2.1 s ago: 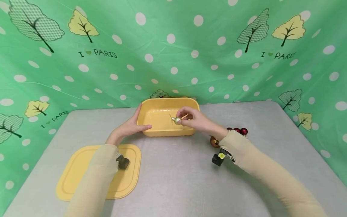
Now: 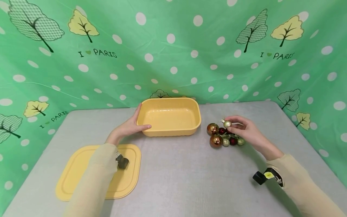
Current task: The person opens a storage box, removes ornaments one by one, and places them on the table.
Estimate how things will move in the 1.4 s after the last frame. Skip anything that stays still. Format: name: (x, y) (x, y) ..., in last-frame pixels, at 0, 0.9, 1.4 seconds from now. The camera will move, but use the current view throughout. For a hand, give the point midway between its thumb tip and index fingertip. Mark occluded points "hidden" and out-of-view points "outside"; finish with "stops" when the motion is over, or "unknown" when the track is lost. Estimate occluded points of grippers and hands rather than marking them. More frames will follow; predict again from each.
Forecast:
small gold ball ornament: (227, 124) (246, 134) (248, 141)
right hand: (226, 125) (245, 134) (247, 142)

